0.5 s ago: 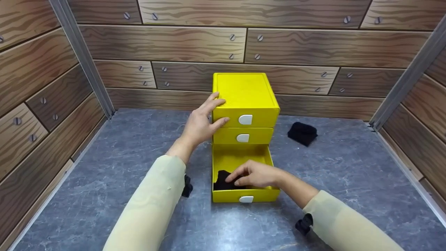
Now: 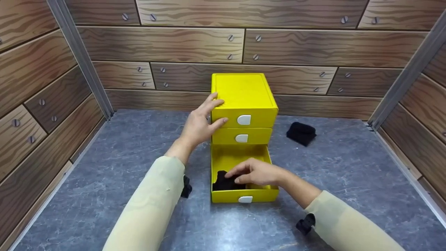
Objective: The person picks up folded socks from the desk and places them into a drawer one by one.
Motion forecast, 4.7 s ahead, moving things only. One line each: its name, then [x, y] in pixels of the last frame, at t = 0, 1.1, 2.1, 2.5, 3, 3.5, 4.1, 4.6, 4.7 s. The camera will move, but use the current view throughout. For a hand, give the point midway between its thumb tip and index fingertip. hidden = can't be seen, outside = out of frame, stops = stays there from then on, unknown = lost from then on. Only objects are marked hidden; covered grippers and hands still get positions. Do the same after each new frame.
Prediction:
folded black sock: [301, 133] [301, 133] [299, 132] [298, 133] [299, 137] [294, 144] [269, 163] [259, 173] [260, 174]
right hand: [237, 181] [311, 127] [308, 135] [305, 139] [307, 143] [304, 148] [281, 165] [269, 175] [268, 177]

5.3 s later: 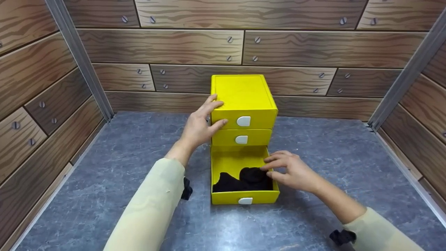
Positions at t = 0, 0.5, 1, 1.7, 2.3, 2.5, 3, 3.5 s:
yellow drawer with white handle: [244, 185] [244, 185] [244, 185] [243, 183] [240, 172] [240, 168] [240, 160] [239, 154]
right hand: [269, 174] [274, 182] [261, 207] [252, 203] [247, 186] [248, 180] [248, 169] [247, 162]

